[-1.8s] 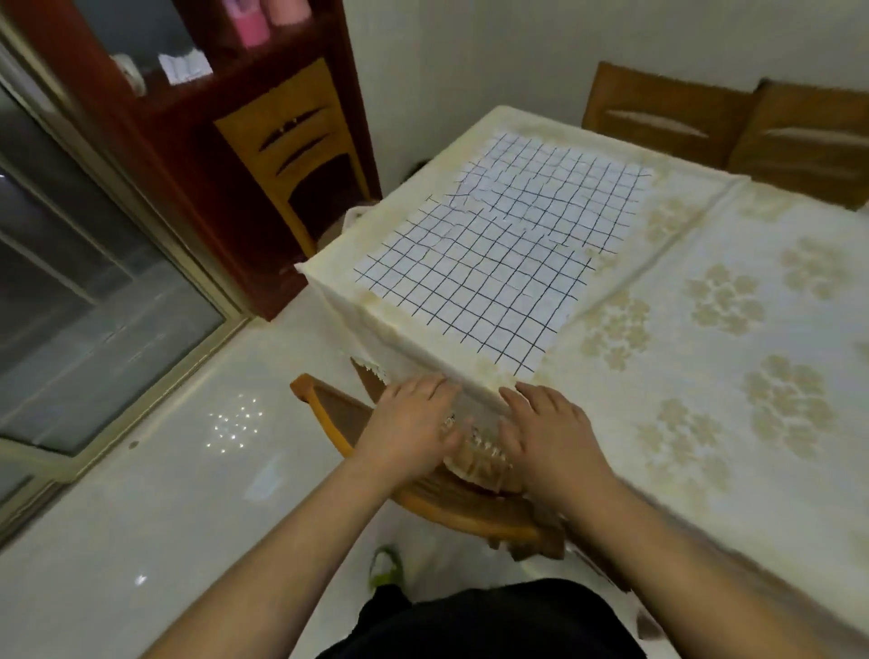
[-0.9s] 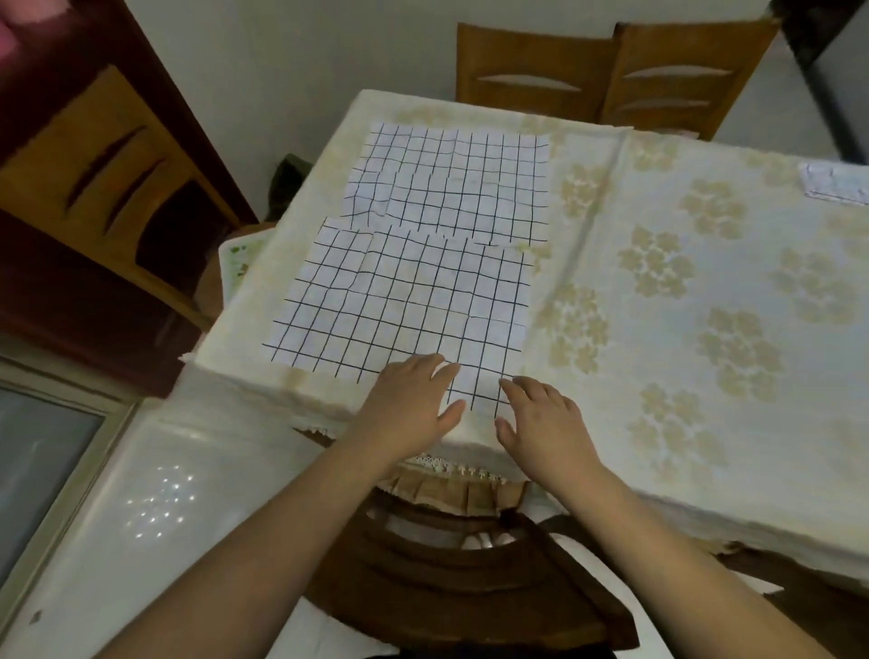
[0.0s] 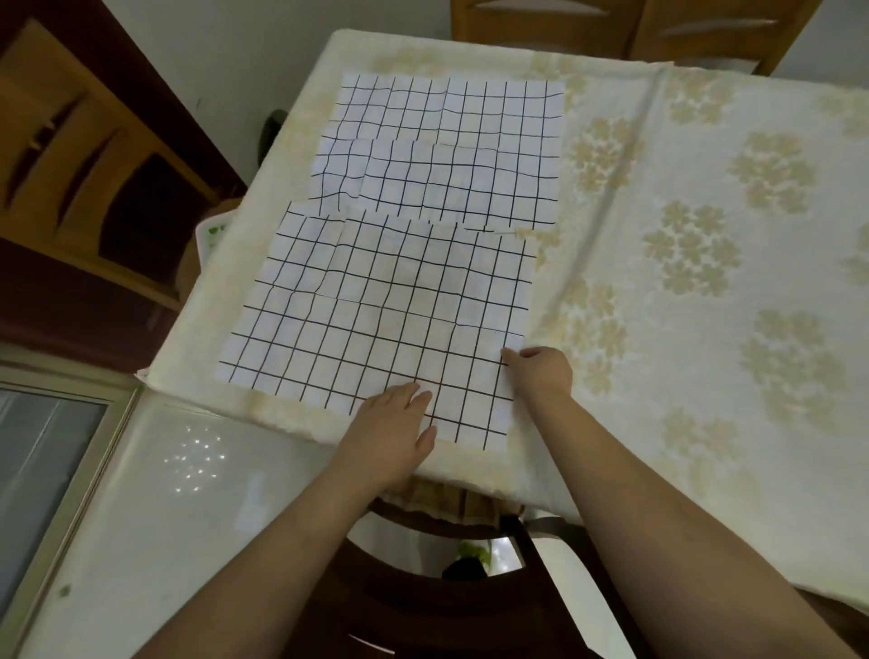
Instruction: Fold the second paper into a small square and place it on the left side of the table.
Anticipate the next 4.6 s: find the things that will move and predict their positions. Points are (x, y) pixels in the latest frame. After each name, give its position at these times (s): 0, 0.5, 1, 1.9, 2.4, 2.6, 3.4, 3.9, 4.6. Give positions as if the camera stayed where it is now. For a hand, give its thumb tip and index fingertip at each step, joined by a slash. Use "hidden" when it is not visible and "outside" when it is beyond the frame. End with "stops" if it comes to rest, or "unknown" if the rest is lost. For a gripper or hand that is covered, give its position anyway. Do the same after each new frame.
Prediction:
white grid-patterned cloth sheet: (386, 315) (429, 347) (508, 404) (595, 404) (606, 403) (628, 401) (648, 403) (643, 403) (660, 403)
left hand: (437, 423)/(429, 386) (455, 459)/(456, 415) (506, 509)/(511, 455) (549, 443)/(546, 400) (577, 498)/(570, 405) (637, 509)/(610, 425) (645, 402)/(642, 369) (600, 311)/(586, 290) (615, 295)/(601, 302)
right hand: (507, 347)/(512, 357) (565, 385)/(569, 398) (686, 463)/(684, 458) (783, 432)/(789, 423) (787, 405)/(788, 409) (813, 372)/(811, 374) (755, 552)/(747, 539) (729, 542)/(714, 545) (763, 538)/(752, 530)

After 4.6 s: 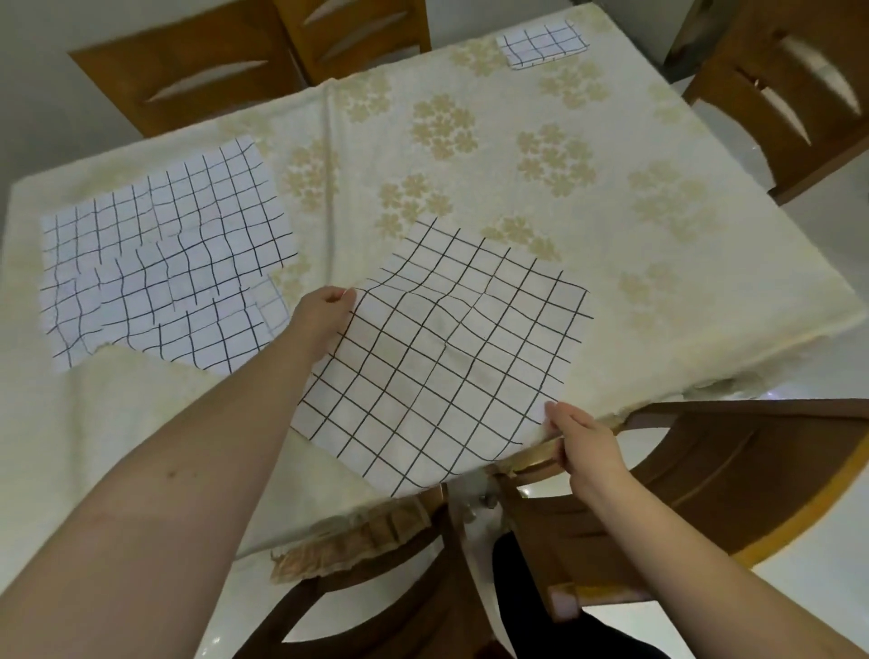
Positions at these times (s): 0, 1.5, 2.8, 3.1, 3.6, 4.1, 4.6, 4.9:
white grid-patterned cloth sheet: (445, 348) (429, 372) (468, 370) (470, 367) (497, 350) (524, 350) (511, 355) (485, 386)
left hand: (354, 289)/(354, 298) (310, 235)/(291, 220) (402, 444)/(418, 440) (441, 444)/(440, 436) (453, 408)/(430, 406) (469, 387)/(457, 389) (443, 369)/(429, 350) (408, 386)/(402, 370)
right hand: (546, 405)/(542, 402) (597, 324)/(601, 317) (485, 293)/(496, 303) (478, 303)/(493, 306) (526, 291)/(529, 287) (571, 305)/(565, 309) (571, 303)/(570, 280) (551, 332)/(547, 319)

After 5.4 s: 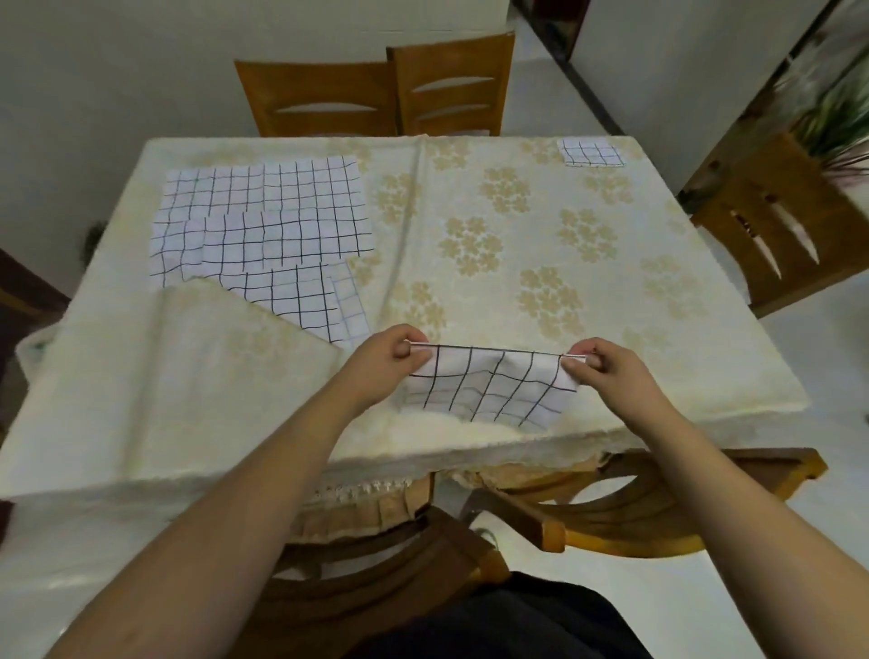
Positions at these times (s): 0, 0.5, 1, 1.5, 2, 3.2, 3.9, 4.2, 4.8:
white grid-patterned cloth sheet: (489, 385) (484, 392) (514, 371) (514, 373) (528, 366) (526, 301) (509, 367) (510, 370) (519, 374)
left hand: (429, 351)/(426, 350) (442, 313)/(437, 336) (457, 356)/(459, 358) (486, 391)/(474, 396) (489, 381)/(474, 381) (474, 302)/(465, 283) (468, 370)/(452, 375) (478, 372)/(473, 375) (481, 370)/(479, 361)
right hand: (563, 360)/(564, 363) (555, 372)/(552, 380) (579, 358)/(577, 360) (534, 341)/(545, 348) (554, 340)/(551, 344) (564, 302)/(587, 326) (551, 371)/(553, 381) (551, 377)/(554, 377) (560, 367)/(560, 374)

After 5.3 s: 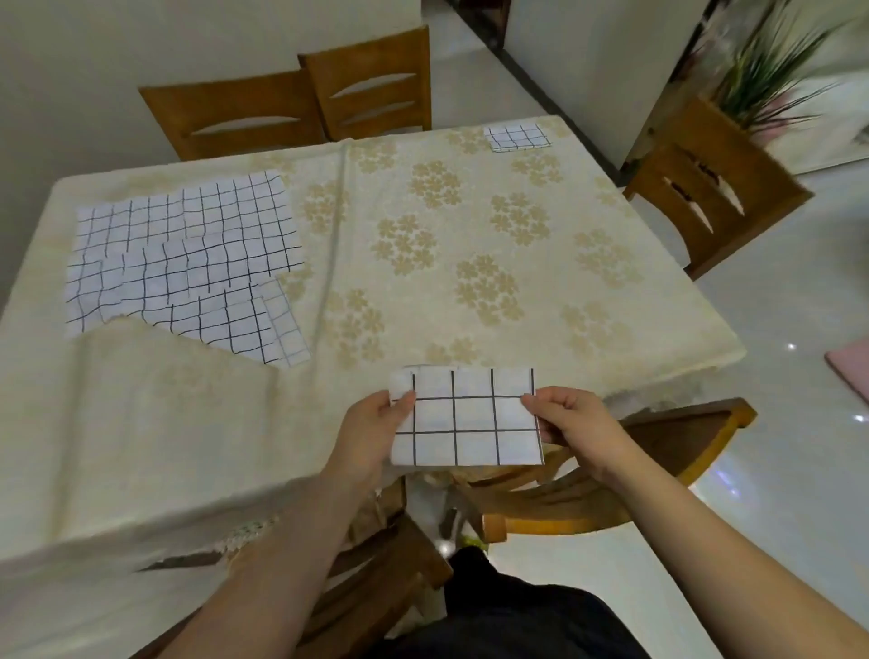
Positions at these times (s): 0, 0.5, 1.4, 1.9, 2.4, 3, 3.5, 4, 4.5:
white grid-patterned cloth sheet: (466, 416) (572, 498) outside outside outside outside outside outside (868, 135)
left hand: (414, 390)/(415, 411) (520, 446)/(516, 466) outside outside outside outside outside (860, 180)/(854, 186) (839, 128)/(835, 132)
right hand: (524, 398)/(523, 420) (663, 502)/(639, 504) outside outside outside outside outside outside outside

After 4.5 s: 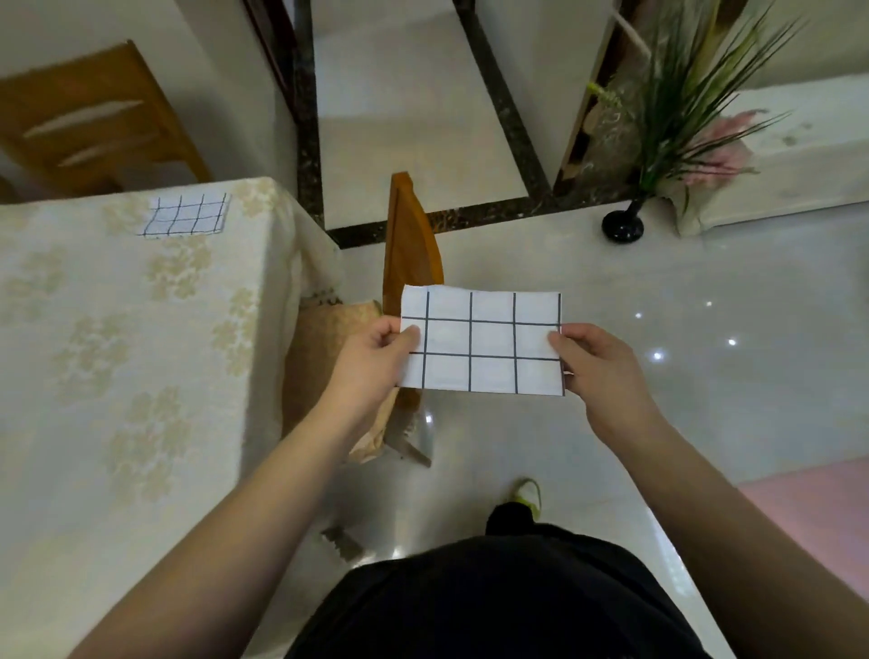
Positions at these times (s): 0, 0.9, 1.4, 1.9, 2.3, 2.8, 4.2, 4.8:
white grid-patterned cloth sheet: (481, 341) (519, 126) (471, 32) outside outside (288, 5) (182, 110) (173, 184)
left hand: (415, 326)/(423, 328) (464, 123)/(468, 127) (419, 23)/(425, 39) outside outside (259, 10)/(268, 13) (204, 132)/(203, 136) (209, 198)/(213, 197)
right hand: (552, 336)/(550, 334) (574, 106)/(564, 102) (523, 16)/(518, 15) outside outside outside (149, 88)/(147, 96) (131, 177)/(133, 186)

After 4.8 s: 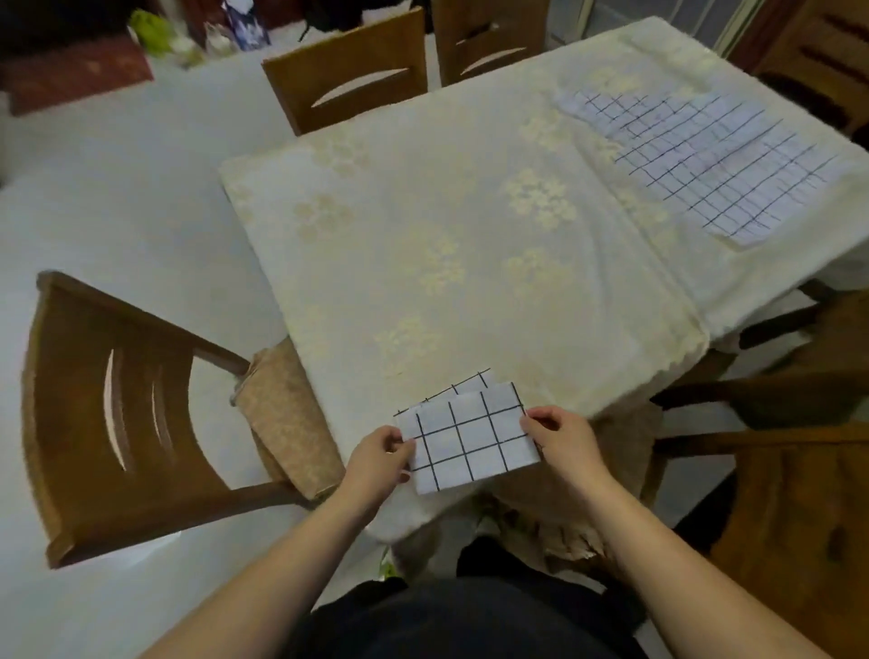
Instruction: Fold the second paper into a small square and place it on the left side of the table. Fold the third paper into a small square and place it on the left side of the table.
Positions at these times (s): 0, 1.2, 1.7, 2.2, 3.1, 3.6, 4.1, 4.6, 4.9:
white grid-patterned cloth sheet: (468, 438) (459, 421) stops
left hand: (410, 441)/(409, 448) (407, 425)/(402, 439) (458, 435)/(440, 401) (460, 431)/(433, 394) (457, 425)/(434, 401) (384, 504)/(354, 473) outside outside outside/(1, 620)
right hand: (522, 417)/(521, 414) (503, 392)/(505, 394) (478, 394)/(472, 381) (469, 419)/(469, 380) (472, 399)/(466, 366) (388, 494)/(387, 451) outside/(190, 621) outside/(81, 658) (17, 640)/(46, 584)

